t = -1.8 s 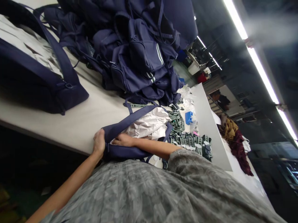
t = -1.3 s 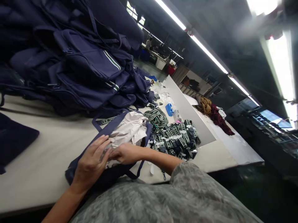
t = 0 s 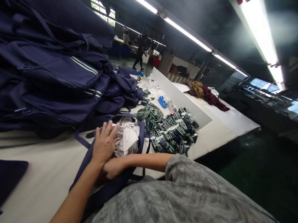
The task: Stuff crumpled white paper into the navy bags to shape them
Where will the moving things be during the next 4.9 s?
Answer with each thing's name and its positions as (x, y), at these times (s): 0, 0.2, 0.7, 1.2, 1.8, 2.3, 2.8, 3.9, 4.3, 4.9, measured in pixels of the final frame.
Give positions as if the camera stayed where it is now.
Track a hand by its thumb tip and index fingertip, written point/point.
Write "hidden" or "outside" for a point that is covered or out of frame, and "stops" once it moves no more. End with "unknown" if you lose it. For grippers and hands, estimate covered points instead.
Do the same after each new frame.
navy zippered bag: (113, 162) (114, 160) (110, 157) (119, 152) (114, 155) (120, 150) (115, 156) (110, 167) (111, 165) (114, 162)
crumpled white paper: (121, 146) (116, 154) (114, 149) (122, 145) (116, 149) (125, 139) (113, 151) (107, 160) (107, 158) (111, 158)
left hand: (116, 137)/(115, 125) (116, 142)/(118, 135) (106, 154)/(110, 148) (124, 134)/(124, 127) (121, 129)/(119, 126) (124, 130)/(121, 126) (101, 130)/(100, 128) (102, 138)/(104, 134) (102, 140)/(105, 135) (98, 142)/(103, 136)
right hand: (105, 177)/(95, 183) (120, 149)/(119, 146) (111, 149)/(107, 145) (120, 138)/(120, 139) (131, 125)/(131, 126) (136, 119)/(137, 120) (135, 119)/(139, 120) (139, 128)/(140, 128) (143, 127)/(139, 128) (143, 128)/(138, 129)

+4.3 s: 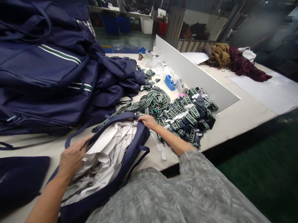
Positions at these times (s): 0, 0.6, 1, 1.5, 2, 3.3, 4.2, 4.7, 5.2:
navy zippered bag: (105, 167) (112, 161) (111, 162) (110, 167) (87, 183) (89, 178) (96, 172) (100, 167) (103, 169)
crumpled white paper: (100, 161) (108, 158) (108, 159) (107, 163) (75, 179) (85, 177) (85, 167) (91, 168) (95, 170)
left hand: (87, 145)/(94, 137) (82, 149)/(91, 140) (81, 151)/(91, 143) (79, 154)/(92, 144) unknown
right hand: (142, 120)/(138, 121) (142, 121)/(138, 121) (140, 123)/(142, 121) (136, 122)/(140, 124) (131, 124)/(136, 125) (124, 141)/(126, 145) (131, 132)/(132, 136) (133, 133)/(134, 136) (135, 135)/(136, 139)

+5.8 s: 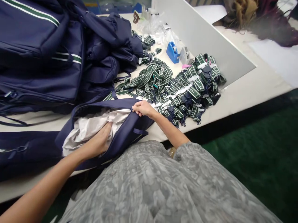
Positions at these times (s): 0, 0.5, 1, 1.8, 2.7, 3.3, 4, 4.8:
navy zippered bag: (105, 133) (102, 137) (103, 137) (101, 136) (106, 138) (100, 141) (104, 143) (104, 142)
crumpled white paper: (93, 131) (90, 135) (94, 137) (84, 136) (80, 144) (72, 144) (77, 150) (79, 153)
left hand: (112, 144)/(112, 124) (111, 146)/(111, 128) (88, 134)/(88, 125) (131, 113)/(129, 114) (121, 116)/(122, 116) (113, 122)/(115, 121) (110, 133)/(114, 124) (117, 135)/(123, 131)
right hand: (133, 108)/(134, 112) (135, 110)/(136, 114) (131, 111)/(132, 115) (128, 110)/(132, 114) (129, 113)/(136, 111) (120, 122)/(121, 115) (123, 118)/(123, 119) (115, 123)/(112, 126)

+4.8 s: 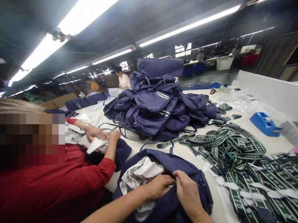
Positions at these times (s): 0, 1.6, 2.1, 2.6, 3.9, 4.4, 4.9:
navy zippered bag: (161, 189) (170, 169) (173, 170) (161, 182) (145, 183) (149, 181) (149, 184)
crumpled white paper: (142, 182) (153, 170) (153, 162) (138, 170) (130, 174) stops
left hand: (174, 191)/(180, 190) (181, 170)/(182, 172) (181, 170)/(183, 173) (162, 178)/(164, 179) (161, 185)/(160, 190) (161, 178)/(158, 186) (161, 180)/(157, 187)

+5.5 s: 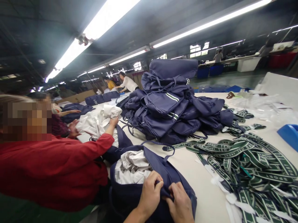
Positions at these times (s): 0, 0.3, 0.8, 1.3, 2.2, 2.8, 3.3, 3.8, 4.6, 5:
navy zippered bag: (150, 185) (150, 185) (154, 186) (160, 178) (162, 185) (163, 185) (164, 184) (164, 190) (164, 190) (163, 182)
crumpled white paper: (133, 168) (132, 168) (130, 168) (143, 164) (142, 173) (146, 172) (152, 175) (155, 190) (156, 184) (159, 179)
left hand: (161, 181)/(161, 185) (155, 183)/(158, 185) (152, 173)/(153, 177) (168, 169)/(166, 170) (172, 185)/(175, 184) (148, 172)/(152, 160) (154, 174)/(159, 167) (164, 189)/(170, 185) (160, 158)/(163, 149) (160, 150)/(160, 145)
right hand: (170, 194)/(170, 194) (169, 198)/(166, 202) (167, 188)/(168, 200) (178, 184)/(184, 190) (175, 183)/(171, 182) (175, 180)/(176, 185) (184, 167)/(186, 179) (184, 169)/(187, 176) (192, 182)/(195, 181) (178, 174)/(193, 165)

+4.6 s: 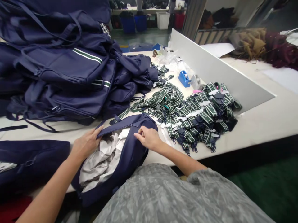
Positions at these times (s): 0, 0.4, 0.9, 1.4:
navy zippered bag: (115, 156) (112, 152) (115, 147) (131, 133)
crumpled white paper: (104, 159) (107, 153) (120, 146) (132, 130)
left hand: (102, 135)/(102, 125) (95, 128)/(94, 123) (99, 137)/(96, 126) (121, 128)/(118, 121)
right hand: (134, 135)/(138, 132) (123, 137)/(134, 123) (137, 135)/(140, 134) (136, 114)/(136, 115)

